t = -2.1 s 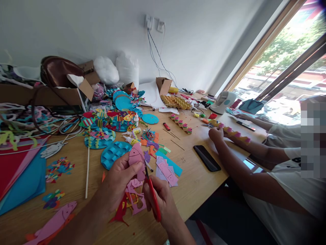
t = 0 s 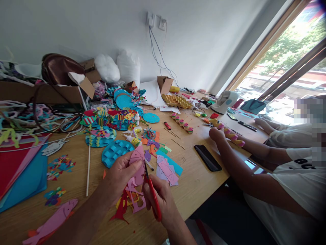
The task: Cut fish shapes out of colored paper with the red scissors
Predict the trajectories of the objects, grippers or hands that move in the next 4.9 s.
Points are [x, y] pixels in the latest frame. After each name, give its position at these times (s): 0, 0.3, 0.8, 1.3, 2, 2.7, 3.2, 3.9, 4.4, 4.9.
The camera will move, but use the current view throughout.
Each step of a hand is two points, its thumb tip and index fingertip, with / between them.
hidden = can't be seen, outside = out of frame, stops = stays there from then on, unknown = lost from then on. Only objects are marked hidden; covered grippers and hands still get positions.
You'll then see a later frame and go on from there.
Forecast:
pink paper fish: [137, 165] [137, 167] [138, 167] [138, 168] [136, 169] [135, 171] [132, 173] [133, 171] [136, 172] [137, 172]
left hand: [146, 161]/[145, 162] [146, 161]/[145, 164] [147, 163]/[148, 164] [146, 162]/[148, 164] [145, 160]/[144, 162] [145, 165]/[143, 168] [142, 168]/[142, 171] [144, 162]/[139, 166] [145, 162]/[145, 166] [146, 161]/[145, 167]
right hand: [141, 182]/[147, 198] [142, 182]/[151, 197] [144, 182]/[149, 198] [143, 181]/[149, 198] [141, 182]/[150, 198] [142, 184]/[151, 202] [143, 188]/[155, 200] [140, 185]/[148, 199] [143, 180]/[145, 196] [142, 178]/[145, 197]

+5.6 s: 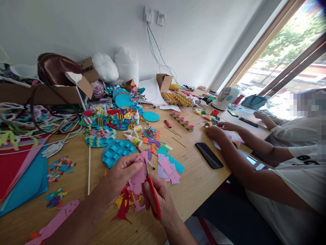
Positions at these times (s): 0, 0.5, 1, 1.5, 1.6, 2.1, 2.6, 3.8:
pink paper fish: [138, 174] [138, 174] [137, 177] [136, 178] [136, 179] [134, 180] [136, 180] [138, 181]
left hand: [147, 162]/[145, 167] [148, 163]/[146, 168] [147, 164]/[143, 172] [147, 167]/[144, 174] [148, 167]/[143, 174] [147, 168]/[142, 173] [148, 166]/[142, 173] [149, 164]/[145, 172]
right hand: [145, 179]/[148, 198] [144, 180]/[148, 198] [143, 185]/[152, 198] [143, 184]/[152, 200] [144, 185]/[153, 201] [143, 187]/[152, 202] [142, 183]/[148, 200] [148, 181]/[148, 198]

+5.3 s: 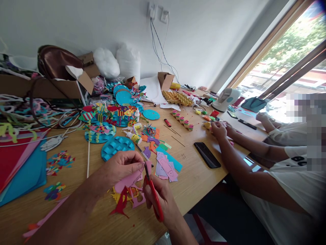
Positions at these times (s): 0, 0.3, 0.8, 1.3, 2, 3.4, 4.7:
red scissors: [152, 188] [152, 188] [151, 191] [151, 193] [155, 176] [150, 143] [179, 172]
pink paper fish: [128, 180] [127, 181] [123, 181] [122, 183] [114, 182] [118, 151] [60, 207]
left hand: [149, 166]/[143, 168] [147, 167]/[143, 170] [143, 171]/[141, 175] [142, 170]/[141, 176] [134, 164]/[132, 166] [132, 151]/[129, 157] [61, 208]/[68, 199]
right hand: [141, 184]/[146, 197] [144, 185]/[148, 198] [141, 188]/[152, 201] [140, 189]/[153, 203] [141, 180]/[146, 181] [135, 147]/[141, 145] [172, 175]/[174, 175]

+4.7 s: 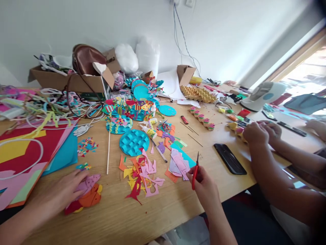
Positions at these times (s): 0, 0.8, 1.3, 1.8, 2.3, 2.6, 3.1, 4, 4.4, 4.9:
red scissors: [196, 172] [189, 166] [190, 167] [188, 168] [190, 168] [189, 170] [189, 165] [176, 156] [175, 155] [175, 153]
pink paper fish: [88, 183] [81, 187] stops
left hand: [88, 184]/[93, 178] [137, 180]/[140, 181] [134, 162]/[134, 167] [132, 146]/[131, 144] [136, 146]/[135, 145] [143, 154]/[143, 155] [152, 164]/[151, 166] [154, 185]/[154, 186] [154, 186]/[153, 187] [159, 163]/[158, 155]
right hand: [187, 173]/[189, 174] [187, 170]/[187, 165] [190, 171]/[188, 169] [187, 172]/[186, 167] [188, 173]/[187, 168] [187, 172]/[186, 168] [188, 171]/[186, 163] [180, 161]/[175, 155] [178, 159]/[174, 156] [174, 159]/[174, 159]

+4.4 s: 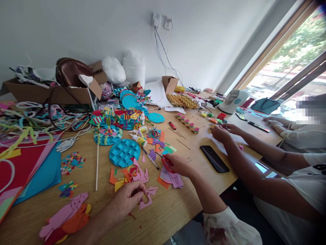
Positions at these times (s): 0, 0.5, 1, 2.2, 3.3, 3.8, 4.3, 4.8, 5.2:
red scissors: [166, 161] [165, 159] [152, 146] [134, 176] [131, 182] [131, 180] stops
pink paper rectangle with fish outline: [171, 173] [154, 175] hidden hidden hidden hidden hidden hidden hidden
left hand: [147, 196]/[146, 196] [150, 171]/[149, 163] [138, 164]/[129, 168] [111, 142]/[107, 148] [116, 147]/[117, 156] [119, 147]/[119, 156] [122, 150]/[122, 159] stops
right hand: [169, 165]/[165, 162] [164, 165]/[164, 165] [149, 150]/[152, 151] [124, 171]/[131, 182] [120, 174]/[126, 190] [122, 175]/[127, 191] [121, 175]/[127, 191] [122, 175]/[128, 191] [125, 175]/[131, 191]

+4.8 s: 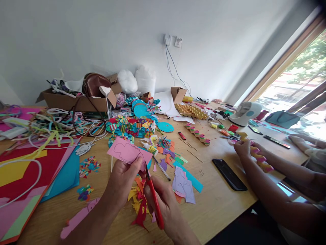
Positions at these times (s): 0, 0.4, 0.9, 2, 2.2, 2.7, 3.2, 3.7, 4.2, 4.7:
pink paper rectangle with fish outline: [129, 153] [130, 153] [134, 155] [136, 156] [137, 157] [138, 158] [138, 158] [139, 160] [140, 162] [140, 163]
left hand: [144, 158]/[145, 168] [144, 158]/[145, 168] [148, 160]/[147, 168] [149, 162]/[148, 169] [149, 162]/[148, 168] [148, 164]/[149, 168] [147, 162]/[146, 164] [149, 164]/[148, 169] [149, 166]/[152, 171] [151, 169]/[153, 171]
right hand: [143, 183]/[147, 200] [144, 184]/[150, 200] [144, 183]/[152, 199] [147, 184]/[154, 202] [148, 185]/[153, 202] [148, 185]/[155, 205] [148, 184]/[153, 206] [149, 185]/[155, 207] [150, 187]/[155, 206] [149, 188]/[154, 205]

